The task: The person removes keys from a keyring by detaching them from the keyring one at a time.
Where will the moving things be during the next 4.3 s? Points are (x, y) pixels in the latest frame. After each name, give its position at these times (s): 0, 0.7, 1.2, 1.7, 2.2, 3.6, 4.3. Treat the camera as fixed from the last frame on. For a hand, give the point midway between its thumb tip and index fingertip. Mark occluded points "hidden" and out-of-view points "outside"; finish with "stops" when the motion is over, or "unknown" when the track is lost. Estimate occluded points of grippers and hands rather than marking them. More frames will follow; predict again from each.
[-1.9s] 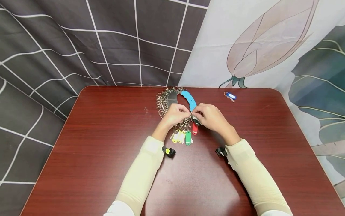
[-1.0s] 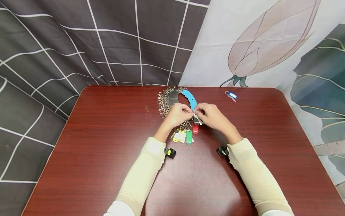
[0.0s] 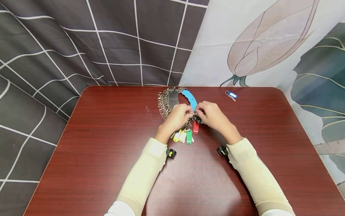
key with black tag: (198, 119) (197, 120) (197, 120) (197, 119) (199, 118) (212, 105) (229, 102)
left hand: (194, 116) (193, 115) (195, 115) (195, 115) (194, 114) (202, 120) (192, 118)
right hand: (198, 111) (197, 112) (197, 111) (198, 111) (201, 109) (219, 99) (238, 95)

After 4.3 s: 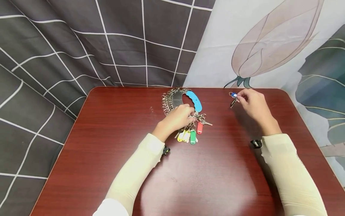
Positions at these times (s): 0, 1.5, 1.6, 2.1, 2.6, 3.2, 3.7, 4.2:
key with black tag: (233, 103) (242, 102) stops
left hand: (196, 119) (172, 121) (174, 122) (180, 126) (184, 126) (189, 128) (190, 128) (196, 125)
right hand: (242, 96) (245, 99) (243, 99) (235, 99) (207, 119) (206, 121) stops

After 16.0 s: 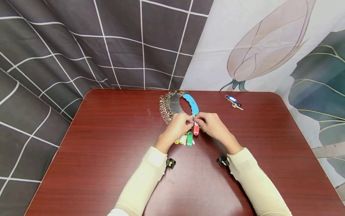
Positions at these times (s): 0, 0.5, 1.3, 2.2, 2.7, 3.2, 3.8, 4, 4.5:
key with red tag: (196, 130) (196, 130) (196, 131) (196, 131) (199, 127) (203, 118) (209, 114) (219, 108) (238, 104)
left hand: (195, 125) (193, 125) (193, 126) (194, 123) (194, 124) (198, 129) (200, 130) (198, 124) (181, 118)
right hand: (197, 120) (197, 121) (196, 122) (196, 122) (201, 117) (207, 113) (215, 108) (225, 103) (246, 98)

